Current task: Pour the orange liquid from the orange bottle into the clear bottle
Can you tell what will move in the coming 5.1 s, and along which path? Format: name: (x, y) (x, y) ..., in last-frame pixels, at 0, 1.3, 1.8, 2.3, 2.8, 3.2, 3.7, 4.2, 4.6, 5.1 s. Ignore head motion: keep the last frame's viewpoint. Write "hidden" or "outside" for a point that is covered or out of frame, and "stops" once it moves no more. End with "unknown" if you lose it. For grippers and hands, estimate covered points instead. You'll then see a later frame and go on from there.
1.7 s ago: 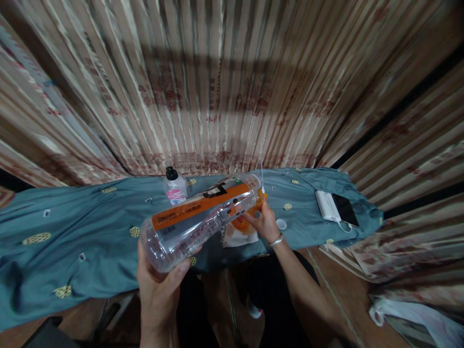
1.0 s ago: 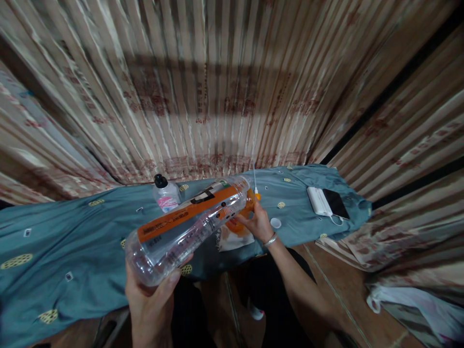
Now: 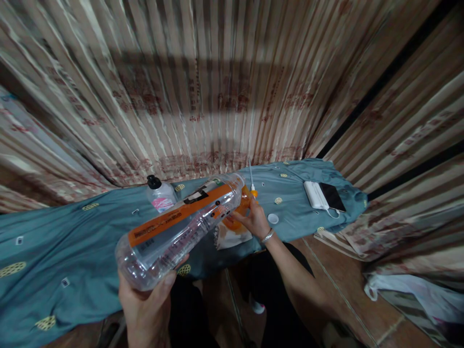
clear plastic bottle with orange label: (179, 232) hidden (182, 231) (183, 231) (182, 231) (183, 230) (187, 228) (193, 226) (196, 225) (186, 229)
small orange bottle: (238, 214) (238, 216) (238, 216) (238, 216) (238, 216) (238, 216) (238, 217) (240, 223) (239, 221) (237, 217)

